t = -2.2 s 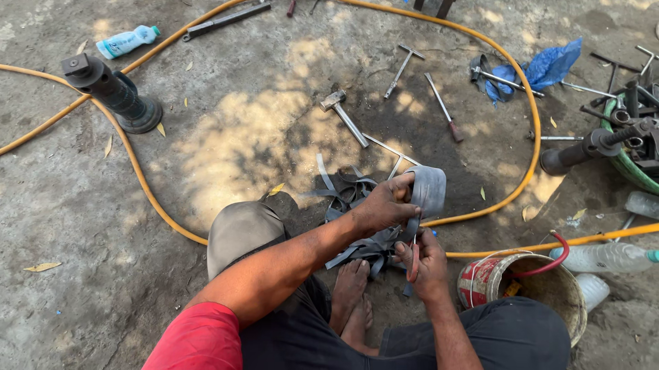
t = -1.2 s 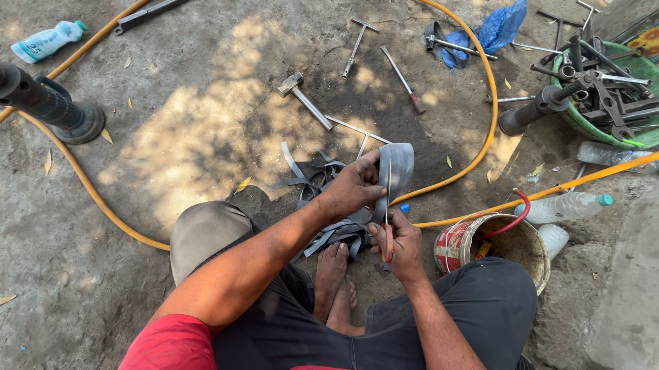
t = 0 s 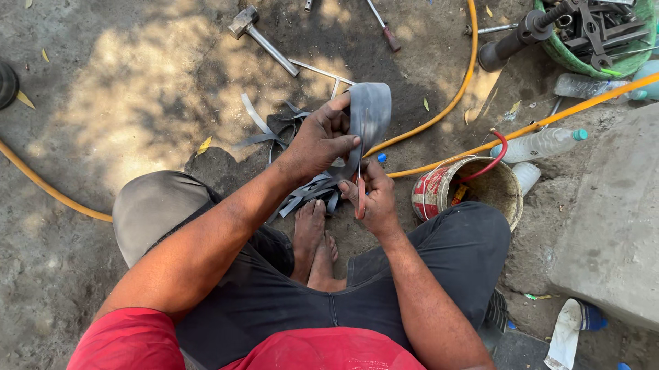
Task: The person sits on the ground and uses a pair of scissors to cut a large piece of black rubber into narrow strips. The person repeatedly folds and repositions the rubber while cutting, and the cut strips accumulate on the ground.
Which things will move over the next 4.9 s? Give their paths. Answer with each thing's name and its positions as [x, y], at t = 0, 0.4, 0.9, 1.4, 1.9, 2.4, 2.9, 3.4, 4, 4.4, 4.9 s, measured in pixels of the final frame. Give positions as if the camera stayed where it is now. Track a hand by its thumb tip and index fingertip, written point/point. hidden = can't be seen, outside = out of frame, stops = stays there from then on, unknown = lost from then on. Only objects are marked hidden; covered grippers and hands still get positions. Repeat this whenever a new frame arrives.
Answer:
left hand: [356, 138]/[356, 93] [361, 147]/[362, 97] [348, 116]/[355, 108] [358, 139]/[359, 94] [359, 144]/[365, 121] [357, 141]/[360, 94] [355, 135]/[361, 114] [353, 134]/[352, 85] [348, 125]/[356, 108] [356, 144]/[356, 99] [356, 142]/[360, 108]

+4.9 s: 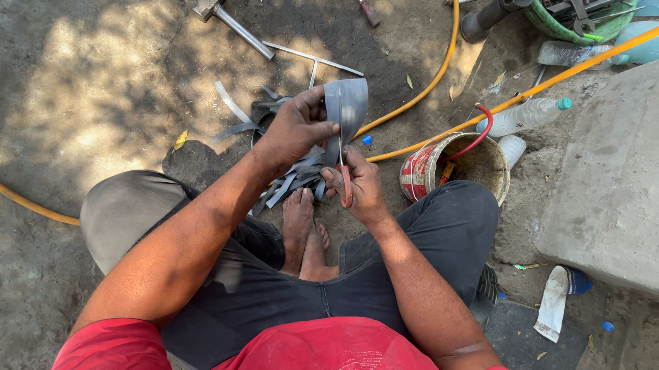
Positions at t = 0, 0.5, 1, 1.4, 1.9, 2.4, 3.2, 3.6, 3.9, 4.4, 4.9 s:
wide grey-black rubber piece: [346, 106] [349, 101] [336, 87] [342, 85] [348, 101] [346, 97] [345, 99] [353, 103] [342, 99] [350, 94] [343, 106]
left hand: [336, 126]/[338, 89] [337, 132]/[335, 76] [324, 116]/[326, 67] [332, 125]/[326, 65] [338, 126]/[341, 91] [335, 127]/[344, 82] [336, 131]/[336, 84] [341, 138]/[345, 87] [328, 111]/[332, 76] [336, 124]/[332, 71] [332, 117]/[338, 99]

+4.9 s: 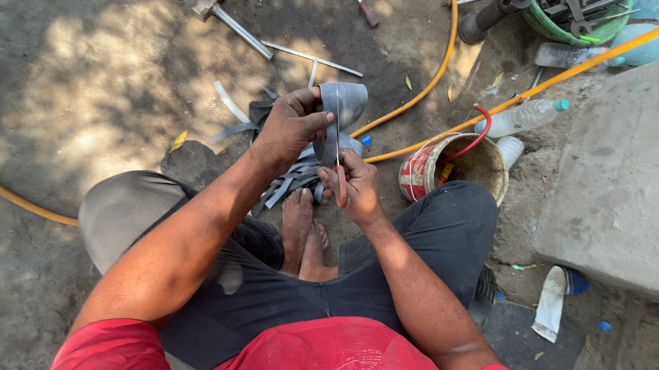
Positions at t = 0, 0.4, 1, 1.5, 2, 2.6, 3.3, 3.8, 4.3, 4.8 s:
red-handled scissors: [339, 164] [343, 164] [343, 161] [347, 165] [350, 163] [343, 166] [346, 162] [352, 165] [348, 164] [344, 170]
wide grey-black rubber piece: [343, 107] [342, 101] [340, 103] [342, 112] [346, 108] [337, 106] [335, 105] [344, 111] [341, 92] [333, 106]
left hand: [332, 118]/[338, 100] [335, 129]/[341, 94] [336, 120]/[337, 120] [334, 128]/[330, 133] [333, 133]/[343, 126] [326, 117]/[334, 116] [326, 120]/[332, 117] [337, 136]/[336, 139] [335, 127]/[340, 126] [335, 136]/[337, 141]
right hand: [319, 170]/[324, 164] [326, 169]/[327, 155] [326, 169]/[330, 168] [328, 167]/[329, 158] [332, 167]/[334, 161] [328, 169]/[329, 162] [332, 164]/[333, 159] [335, 166]/[336, 158] [332, 169]/[330, 155] [322, 174]/[328, 164]

